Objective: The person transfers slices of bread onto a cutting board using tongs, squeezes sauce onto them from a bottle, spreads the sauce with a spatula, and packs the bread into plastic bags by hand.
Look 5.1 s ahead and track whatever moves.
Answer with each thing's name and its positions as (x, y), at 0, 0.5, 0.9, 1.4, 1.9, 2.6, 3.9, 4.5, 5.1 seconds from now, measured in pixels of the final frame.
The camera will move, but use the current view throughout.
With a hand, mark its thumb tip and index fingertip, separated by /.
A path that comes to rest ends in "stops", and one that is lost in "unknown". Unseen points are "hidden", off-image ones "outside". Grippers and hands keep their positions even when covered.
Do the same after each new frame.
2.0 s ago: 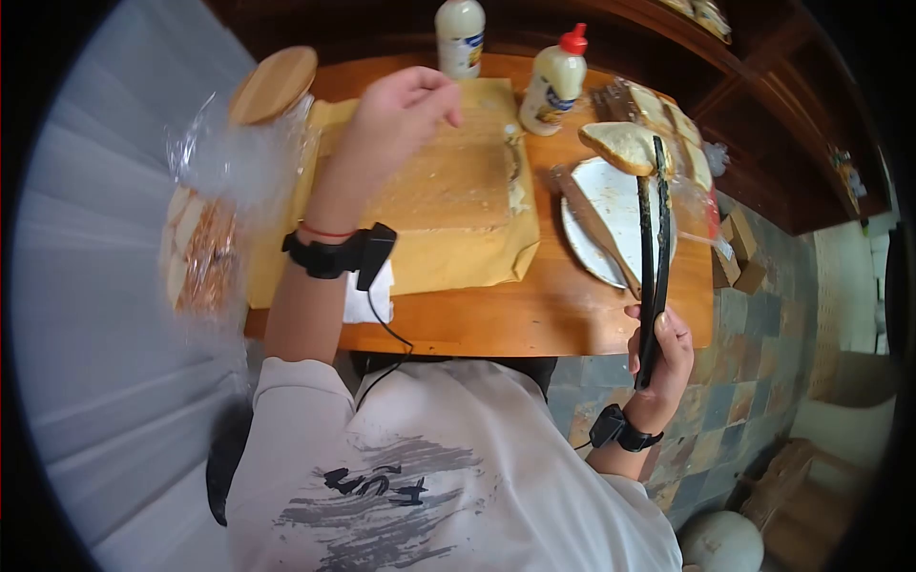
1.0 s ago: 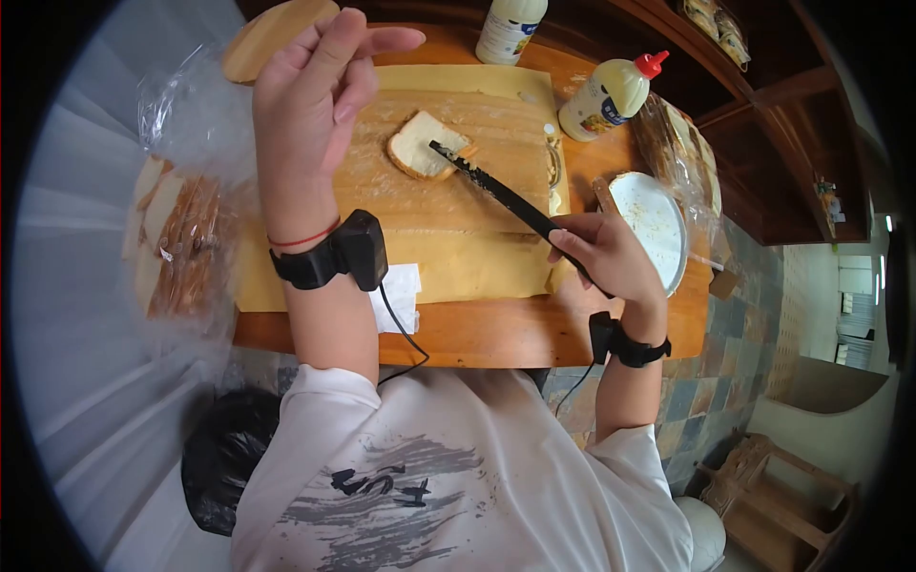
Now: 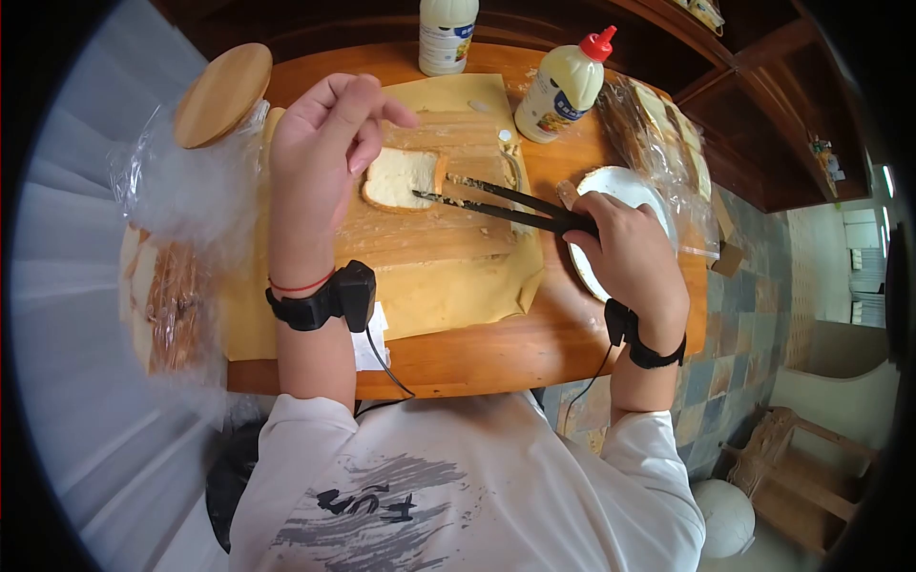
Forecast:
black tongs: (515, 206) (587, 189) (624, 217) (627, 230) stops
sauce squeeze bottle with red cap: (561, 90) (561, 90) (561, 90) (561, 90) (562, 92) (511, 182) (432, 98) (435, 89) (425, 104)
left hand: (360, 77)/(381, 102) (345, 75)/(378, 80) (328, 79)/(348, 114) (329, 79)/(351, 79) (290, 82)/(315, 81) (453, 192)/(466, 89) (398, 148)/(389, 94) (409, 145)/(395, 97) (398, 149)/(389, 115)
right hand: (575, 231)/(581, 211) (648, 241)/(658, 228) (655, 267)/(666, 258) (618, 172)/(630, 164) (567, 91)/(579, 91) (518, 102)/(482, 108) (409, 169)/(437, 87) (423, 161)/(444, 85) (415, 155)/(417, 126)

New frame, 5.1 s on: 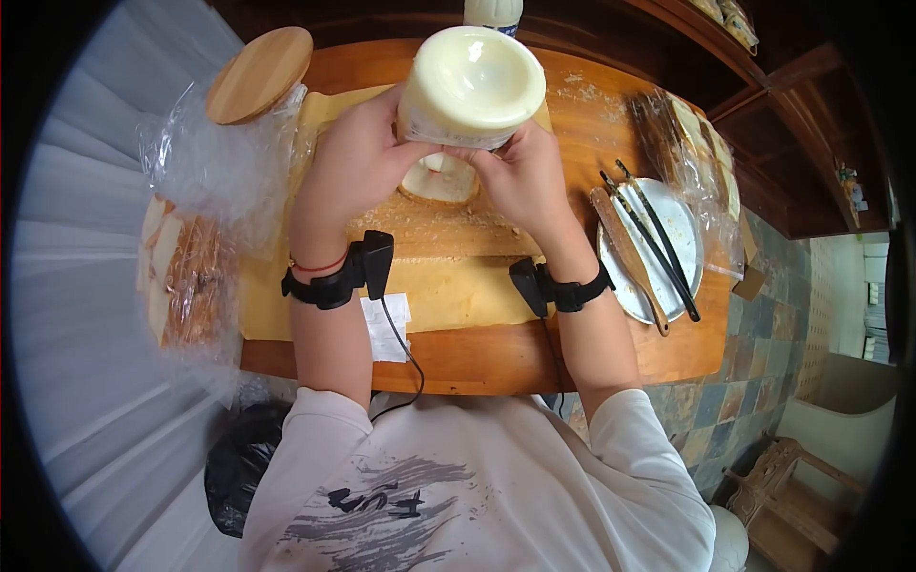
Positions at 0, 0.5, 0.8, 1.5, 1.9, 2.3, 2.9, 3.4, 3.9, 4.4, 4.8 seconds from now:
sauce squeeze bottle with red cap: (469, 97) (474, 95) (478, 100) (474, 111) (469, 105) (469, 89) (463, 106) (579, 87) (620, 107) (607, 97) (607, 97)
left hand: (439, 139)/(432, 106) (454, 136)/(440, 110) (460, 150)/(444, 122) (440, 133)/(436, 111) (453, 141)/(436, 121) (452, 146)/(443, 103) (435, 84)/(418, 67) (436, 95)/(456, 97) (401, 82)/(415, 92) (384, 80)/(397, 107) (353, 85)/(358, 106)
right hand: (455, 147)/(459, 118) (471, 138)/(470, 124) (462, 158)/(467, 130) (478, 144)/(473, 117) (469, 153)/(464, 127) (464, 155)/(478, 104) (521, 158)/(472, 122) (564, 105)/(601, 81) (615, 109)/(644, 113) (650, 115)/(661, 122) (649, 291)/(662, 282)

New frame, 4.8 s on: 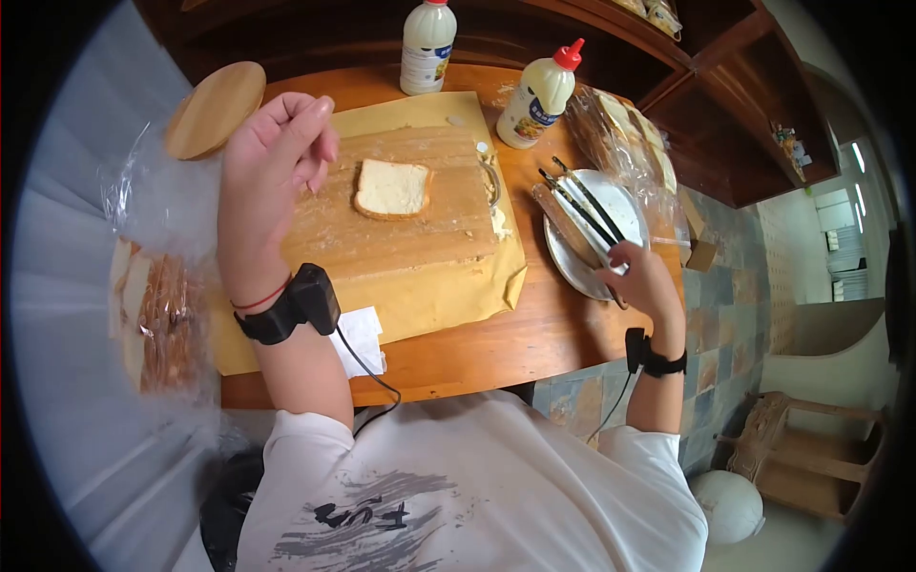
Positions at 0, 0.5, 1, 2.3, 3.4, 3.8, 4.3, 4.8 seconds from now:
wooden spatula: (571, 236) (557, 221) (408, 219) (414, 193) (447, 223) (397, 233) (465, 195) (452, 214)
left hand: (320, 106)/(324, 125) (275, 107)/(281, 110) (231, 89)/(259, 98) (309, 82)/(332, 72) (319, 78)/(337, 87) (353, 84)/(349, 91) (333, 79)/(346, 82) (313, 86)/(333, 95)
right hand: (602, 270)/(612, 260) (601, 261)/(607, 248) (485, 245)/(460, 219) (481, 220)/(462, 197) (524, 244)/(501, 222) (477, 257)/(450, 237) (528, 231)/(512, 207) (520, 241)/(499, 219)

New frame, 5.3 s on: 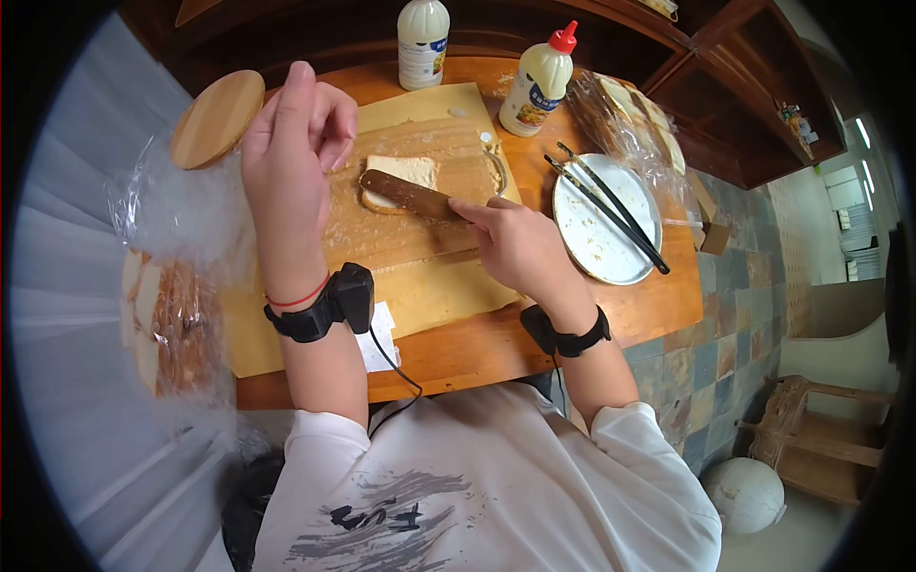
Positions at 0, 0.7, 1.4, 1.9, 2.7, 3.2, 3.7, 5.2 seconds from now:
black tongs: (611, 207) (611, 207) (611, 207) (611, 207) (611, 207) (611, 207) (611, 203) (680, 269)
wooden spatula: (424, 200) (450, 203) (439, 193) (540, 189) (556, 191) (566, 224) stops
left hand: (304, 79)/(318, 116) (337, 83)/(349, 103) (382, 96)/(385, 94) (369, 84)/(396, 84) (387, 106)/(398, 99) (398, 105)/(406, 108) (390, 97)/(425, 90) (608, 181)/(600, 184)
right hand: (485, 228)/(463, 206) (506, 233)/(486, 211) (492, 222)/(472, 199) (578, 226)/(568, 202) (594, 230)/(589, 211) (664, 230)/(666, 221) (649, 254)/(655, 241) (687, 316)/(685, 308)

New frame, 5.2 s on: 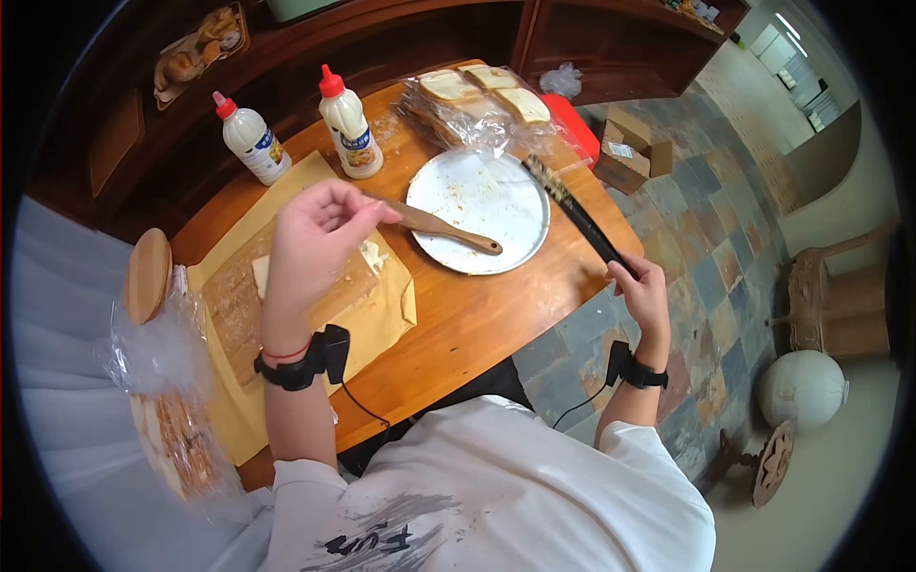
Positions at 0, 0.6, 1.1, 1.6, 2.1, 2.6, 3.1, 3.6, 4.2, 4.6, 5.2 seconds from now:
black tongs: (580, 219) (573, 220) (578, 210) (577, 198) (573, 181) (554, 162) (561, 156) (581, 182) (651, 243) (513, 233) (281, 351)
slice of white bread: (522, 104) (522, 104) (522, 104) (522, 104) (522, 104) (522, 104) (527, 101) (525, 117) (612, 157) (432, 152) (218, 338)
clear plastic bag of sliced bread: (475, 110) (475, 110) (480, 104) (484, 100) (487, 97) (486, 96) (482, 96) (480, 93) (454, 108) stops
left hand: (373, 204)/(364, 212) (515, 170)/(511, 174) (501, 147)/(492, 140) (510, 118)/(500, 118) (513, 117)/(504, 117) (512, 121)/(501, 127) (511, 136)/(500, 136) (508, 130)/(498, 133) (462, 145)/(451, 149) (225, 215)/(233, 213) (135, 346)/(152, 351)
right hand: (609, 264)/(606, 256) (605, 254)/(609, 244) (606, 246)/(609, 239) (594, 227)/(586, 242) (588, 207)/(577, 220) (566, 177)/(557, 191) (563, 150)/(560, 164) (590, 183)/(588, 198) (666, 249)/(652, 262) (547, 250)/(532, 254) (279, 356)/(296, 363)

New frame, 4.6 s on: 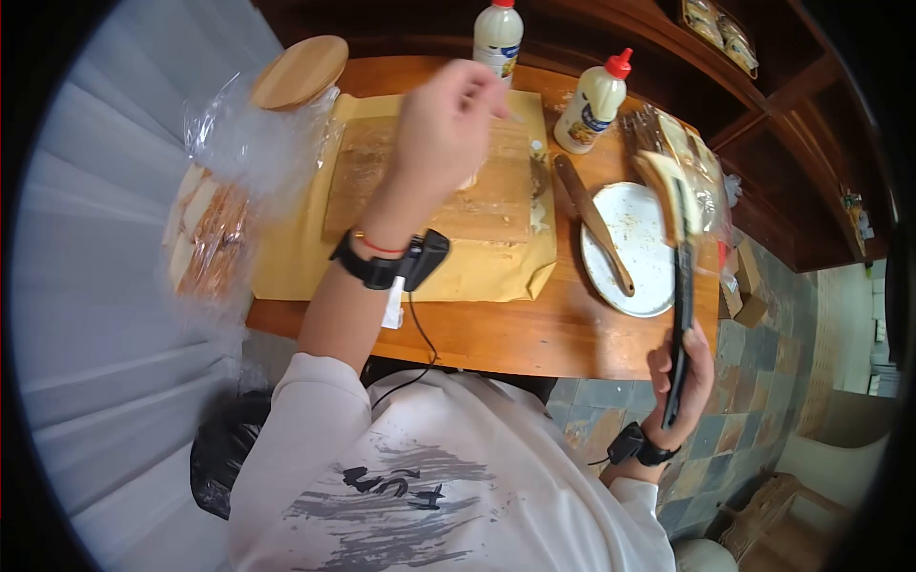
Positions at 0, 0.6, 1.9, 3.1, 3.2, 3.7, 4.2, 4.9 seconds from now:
black tongs: (683, 300) (353, 228) (375, 202) (614, 208) (614, 204) (555, 168) stops
slice of white bread: (668, 193) (332, 176) (337, 174) (357, 170) stops
sauce squeeze bottle with red cap: (591, 107) (591, 107) (591, 107) (591, 107) (591, 107) (593, 106) (580, 85) (416, 106)
left hand: (498, 87)/(499, 91) (262, 119)/(276, 137) (250, 66)/(267, 67) (290, 56)/(298, 59) (291, 57)/(299, 61) (263, 57)/(288, 74) (324, 63)/(332, 57) (378, 151)/(376, 105)
right hand: (692, 330)/(678, 323) (412, 239)/(424, 256) (444, 235)/(446, 253) (649, 270)/(663, 263) (650, 263)/(666, 257) (591, 113)/(613, 114) (609, 72)/(597, 80) (424, 123)/(413, 107)

